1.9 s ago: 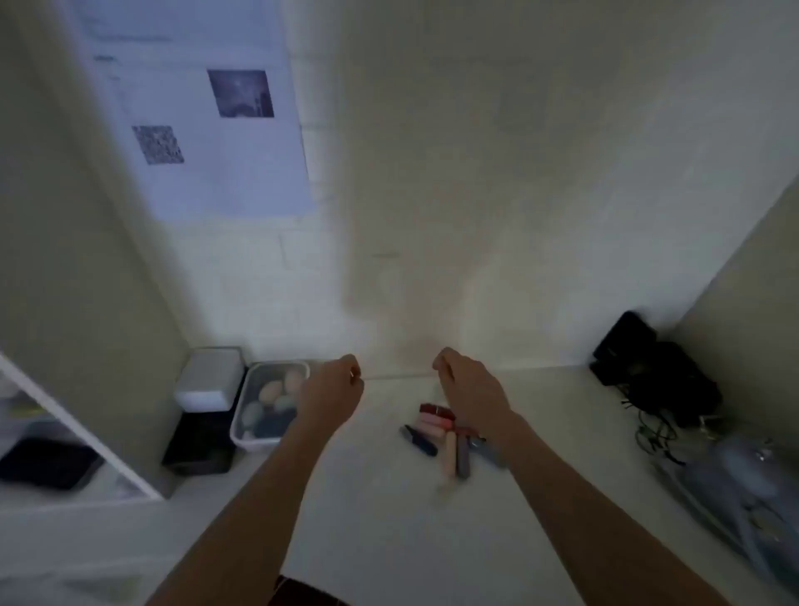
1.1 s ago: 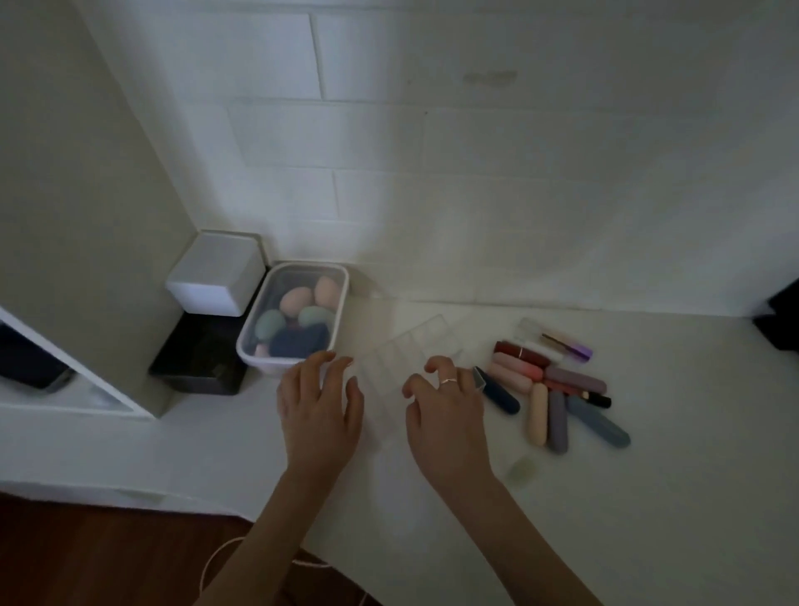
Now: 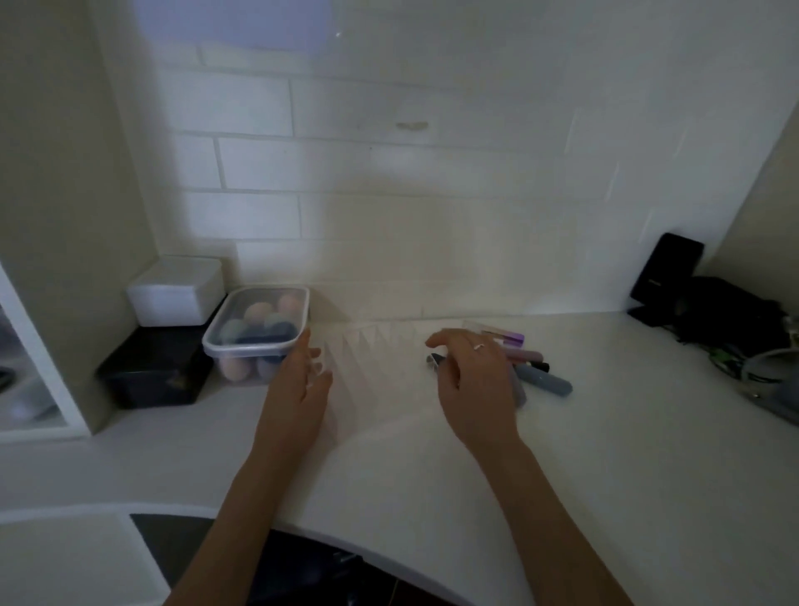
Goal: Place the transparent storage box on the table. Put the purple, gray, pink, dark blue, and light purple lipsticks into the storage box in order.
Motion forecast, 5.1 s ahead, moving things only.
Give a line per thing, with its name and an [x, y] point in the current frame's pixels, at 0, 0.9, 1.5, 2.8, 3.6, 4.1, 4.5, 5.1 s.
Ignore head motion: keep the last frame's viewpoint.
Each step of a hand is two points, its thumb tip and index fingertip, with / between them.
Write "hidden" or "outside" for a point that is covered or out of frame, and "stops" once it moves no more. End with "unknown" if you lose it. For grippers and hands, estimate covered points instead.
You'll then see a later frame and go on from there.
transparent storage box: [375, 379] [419, 376] [413, 383] stops
metallic purple lipstick: [497, 334] [494, 331] [469, 293] [364, 313] [358, 329] stops
gray-blue lipstick: [544, 380] [544, 380] [544, 380] [544, 380] [544, 380] [545, 384] [545, 387] [407, 322]
left hand: [326, 366]/[312, 323] [351, 375]/[343, 332] [359, 370]/[350, 327] [340, 344]/[352, 321] [347, 352]/[350, 330] [341, 358]/[343, 331] [349, 357]/[349, 329] [412, 350]/[396, 313]
right hand: [451, 357]/[430, 345] [526, 327]/[511, 316] [480, 296]/[473, 287] [370, 302]/[372, 283] [477, 348]/[474, 346] [496, 351]/[483, 342] [516, 376]/[529, 370] [414, 303]/[415, 298]

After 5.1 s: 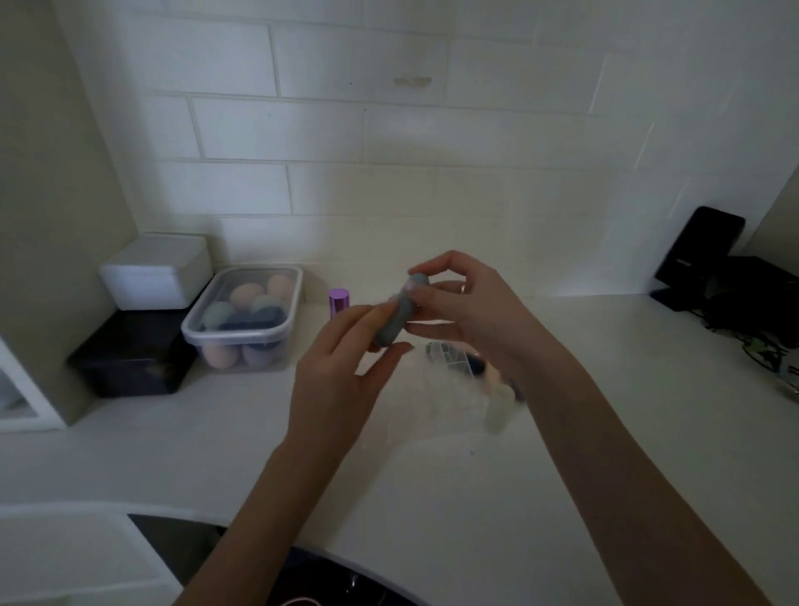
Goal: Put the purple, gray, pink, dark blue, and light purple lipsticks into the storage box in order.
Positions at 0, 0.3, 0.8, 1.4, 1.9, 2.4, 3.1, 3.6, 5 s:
gray-blue lipstick: [398, 312] [378, 325] [399, 299] [361, 340] stops
dusty pink lipstick: [523, 340] [523, 340] [523, 340] [523, 340] [523, 340] [518, 341] [410, 310] [381, 315] [388, 323]
left hand: [406, 342]/[388, 300] [365, 334]/[350, 293] [322, 321]/[326, 306] [369, 335]/[355, 313] [360, 340]/[353, 320] [361, 340]/[353, 320] [347, 325]/[329, 290] [359, 338]/[343, 322] [344, 332]/[332, 326]
right hand: [408, 289]/[411, 282] [401, 338]/[398, 313] [394, 302]/[404, 274] [363, 315]/[347, 296] [507, 279]/[497, 268] [503, 336]/[510, 329] [402, 314]/[394, 284] [392, 311]/[381, 289] [398, 314]/[389, 290]

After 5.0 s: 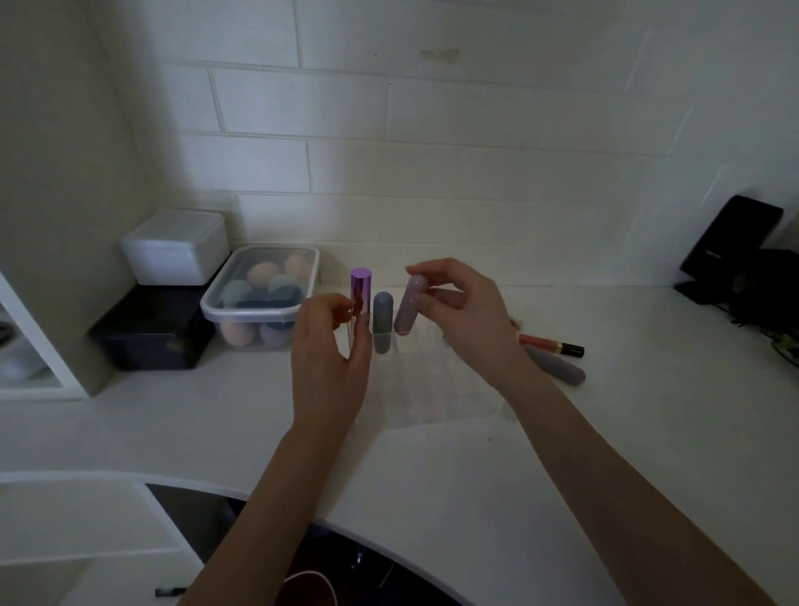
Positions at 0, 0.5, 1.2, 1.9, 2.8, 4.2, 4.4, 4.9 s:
dusty pink lipstick: [409, 305] [435, 315] stops
dark blue lipstick: [486, 345] [486, 345] [479, 342] [444, 308] [447, 297] [464, 324] stops
light purple lipstick: [557, 366] [557, 366] [557, 366] [557, 366] [557, 366] [557, 366] [557, 366] [554, 349]
left hand: [363, 313]/[352, 306] [363, 327]/[361, 312] [361, 331]/[355, 312] [384, 318]/[381, 297] [402, 335]/[395, 324] [344, 336]/[358, 330] [344, 334]/[362, 332] [352, 330]/[366, 336]
right hand: [419, 297]/[411, 272] [452, 277]/[454, 249] [477, 358]/[480, 349] [451, 304]/[444, 287] [451, 276]/[439, 260] [522, 328]/[504, 321] [529, 344]/[534, 333] [520, 326]/[521, 325]

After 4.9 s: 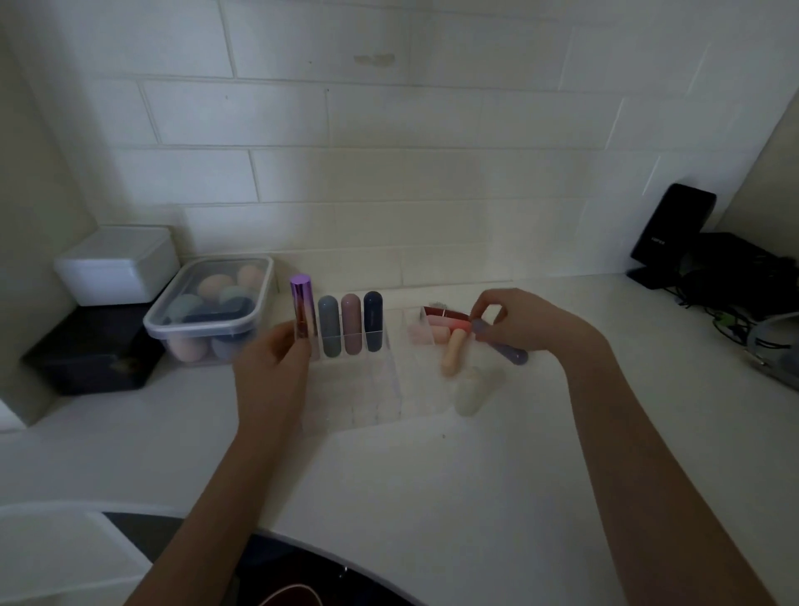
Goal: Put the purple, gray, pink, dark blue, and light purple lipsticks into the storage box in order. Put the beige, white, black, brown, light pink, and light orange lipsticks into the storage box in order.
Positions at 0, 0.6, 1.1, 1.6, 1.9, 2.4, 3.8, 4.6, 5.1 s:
light purple lipstick: [501, 342] [367, 322] [359, 327] [375, 309] [375, 301] [424, 286] [396, 320] stops
beige lipstick: [454, 352] [454, 352] [454, 352] [454, 352] [454, 352] [454, 352] [454, 352] [467, 355] [438, 294]
left hand: [303, 337]/[317, 342] [387, 350]/[369, 322] [361, 338]/[343, 301] [367, 344]/[363, 302] [361, 345]/[370, 320] [374, 360]/[374, 339] [333, 346]/[341, 345] [333, 347]/[342, 352] [361, 347]/[361, 337]
right hand: [473, 321]/[474, 321] [368, 305]/[363, 282] [354, 329]/[353, 255] [386, 286]/[373, 271] [386, 287]/[374, 273] [442, 269]/[426, 247] [442, 326]/[433, 325] [453, 339]/[467, 334] [441, 259]/[457, 258]

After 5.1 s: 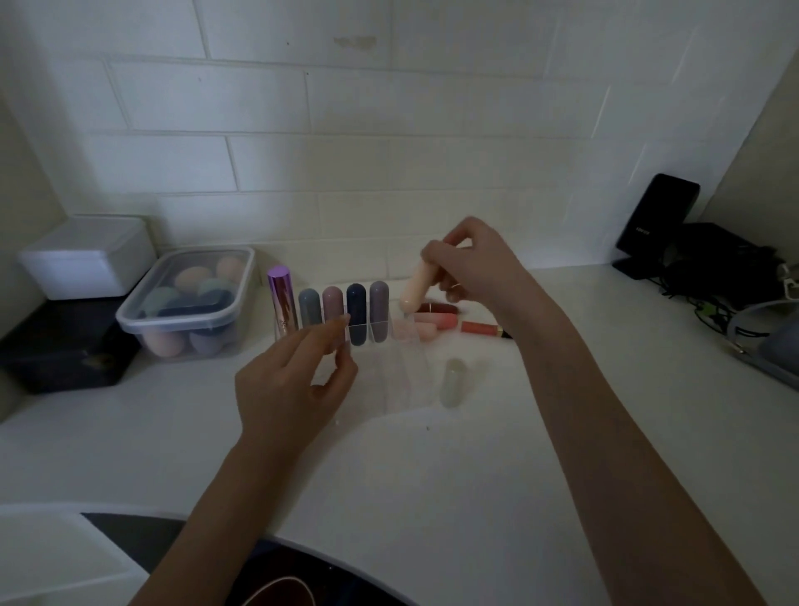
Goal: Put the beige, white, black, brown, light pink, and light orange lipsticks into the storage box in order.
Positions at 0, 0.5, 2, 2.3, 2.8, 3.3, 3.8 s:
beige lipstick: [419, 285] [313, 324] [400, 309] stops
white lipstick: hidden hidden hidden hidden hidden [443, 313] [437, 297]
left hand: [343, 340]/[342, 329] [312, 332]/[306, 304] [310, 331]/[304, 329] [298, 333]/[289, 323] [301, 334]/[292, 323] stops
right hand: [424, 249]/[441, 248] [328, 295]/[348, 292] [425, 269]/[418, 275] [469, 300]/[467, 295] [452, 305]/[439, 304] [446, 316]/[441, 311] [466, 296]/[454, 289]

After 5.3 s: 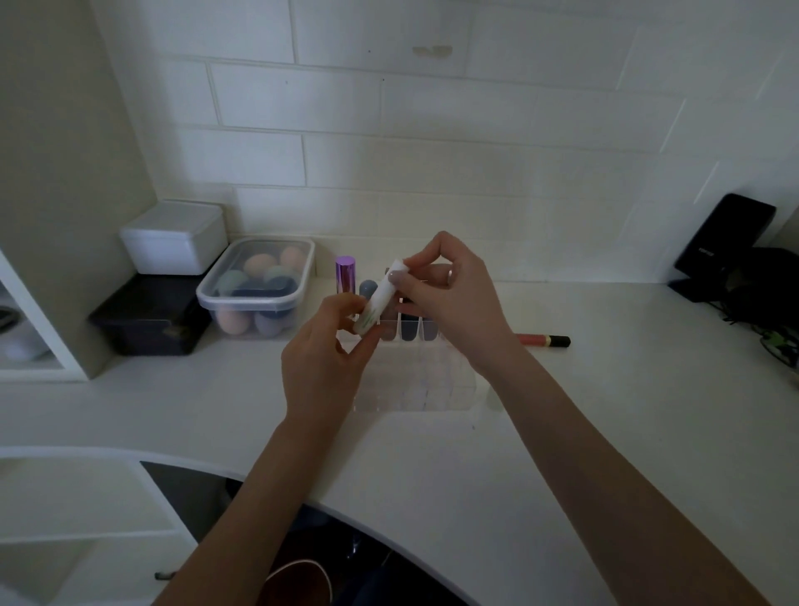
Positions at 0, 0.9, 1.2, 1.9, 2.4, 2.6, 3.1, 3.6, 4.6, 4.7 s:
white lipstick: [381, 297] [357, 291] [364, 293] [367, 286] [357, 307] [346, 320] [342, 304] stops
left hand: [384, 324]/[362, 302] [343, 309]/[332, 294] [341, 311]/[321, 299] [347, 303]/[323, 299] [293, 318]/[312, 303] [326, 320]/[345, 314] [338, 326]/[338, 317] [339, 327]/[342, 320] stops
right hand: [396, 272]/[413, 273] [389, 293]/[379, 266] [396, 291]/[383, 268] [398, 277]/[384, 270] [369, 295]/[358, 276] [359, 318]/[344, 300] [522, 275]/[500, 266] [472, 326]/[471, 314] [515, 340]/[511, 336] [517, 329]/[514, 329]

